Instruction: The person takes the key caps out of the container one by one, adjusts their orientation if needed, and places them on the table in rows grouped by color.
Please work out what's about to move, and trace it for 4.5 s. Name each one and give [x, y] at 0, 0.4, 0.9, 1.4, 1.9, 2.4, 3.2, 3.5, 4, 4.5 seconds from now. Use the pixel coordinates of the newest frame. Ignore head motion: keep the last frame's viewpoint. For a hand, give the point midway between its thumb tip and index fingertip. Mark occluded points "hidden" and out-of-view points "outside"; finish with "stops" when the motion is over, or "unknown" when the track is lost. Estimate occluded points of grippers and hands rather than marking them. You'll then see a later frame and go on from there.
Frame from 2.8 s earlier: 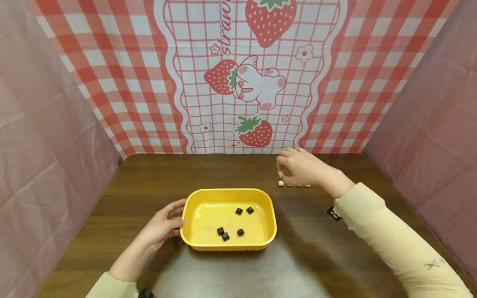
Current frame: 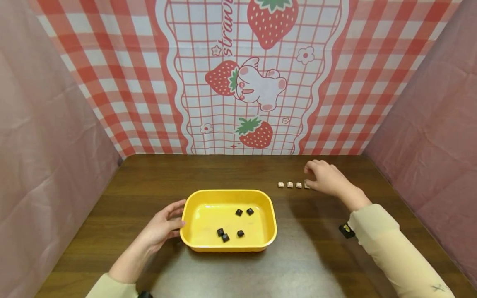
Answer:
black keycap: [240, 233] [240, 233] [240, 233] [240, 233] [240, 233] [240, 231] [246, 216] [259, 200] [280, 189] [283, 192]
right hand: [310, 177] [295, 180] [268, 197] [251, 216] [246, 229] [245, 231] [250, 217] [263, 202] [283, 192] [287, 194]

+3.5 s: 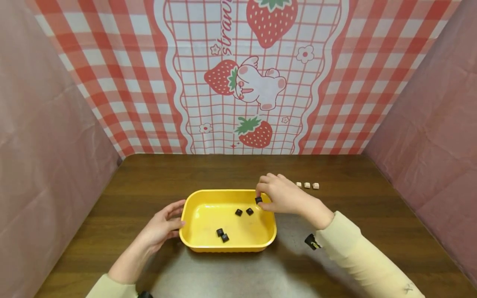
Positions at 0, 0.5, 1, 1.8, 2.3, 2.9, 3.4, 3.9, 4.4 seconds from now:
black keycap: [259, 199] [279, 189] [283, 192] [283, 194] hidden hidden [282, 195] stops
right hand: [263, 202] [283, 191] [286, 193] [286, 195] [283, 190] [270, 192] [249, 210] [235, 229] [230, 237]

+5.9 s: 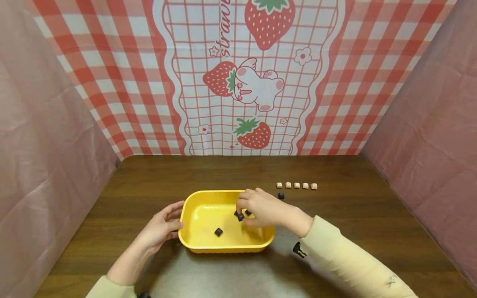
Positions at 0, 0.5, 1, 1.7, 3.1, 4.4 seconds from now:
black keycap: [241, 217] [258, 198] [279, 188] [292, 187] hidden [290, 196]
right hand: [246, 217] [263, 200] [285, 189] [296, 189] [291, 192] [246, 204]

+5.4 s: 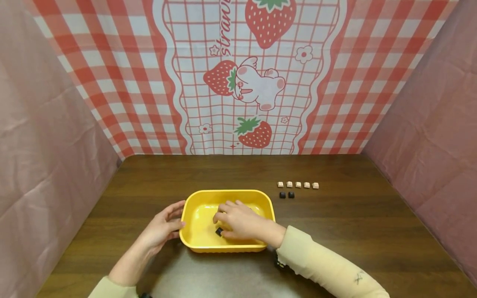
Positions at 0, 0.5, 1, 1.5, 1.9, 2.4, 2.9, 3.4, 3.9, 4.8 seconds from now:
black keycap: [219, 231] [220, 232] [225, 225] [241, 212] [258, 199] [280, 188] [293, 187] [299, 190] [300, 193] hidden
right hand: [222, 227] [226, 230] [231, 225] [246, 212] [262, 200] [285, 190] [297, 188] [303, 190] [305, 194] [297, 188]

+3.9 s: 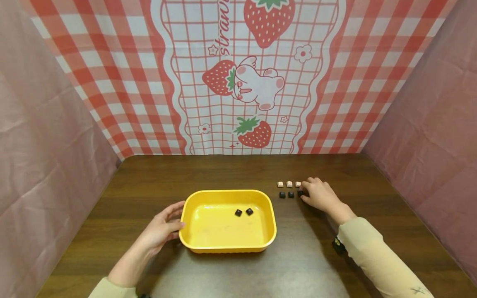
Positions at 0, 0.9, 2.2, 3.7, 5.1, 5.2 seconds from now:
black keycap: [238, 213] [238, 213] [238, 213] [239, 211] [295, 187] [301, 188]
right hand: [305, 194] [297, 188] [247, 207] [243, 210] [299, 190] [304, 190]

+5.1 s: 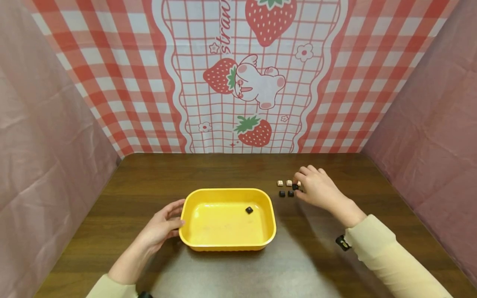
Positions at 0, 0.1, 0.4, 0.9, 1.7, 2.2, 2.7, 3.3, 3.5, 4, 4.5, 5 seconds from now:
black keycap: [295, 186] [301, 187] [306, 190] [310, 194] [309, 193] hidden hidden [309, 193] stops
right hand: [299, 189] [304, 189] [310, 191] [316, 194] [312, 192] [302, 188] [290, 186] [269, 195] [262, 199] [255, 206] stops

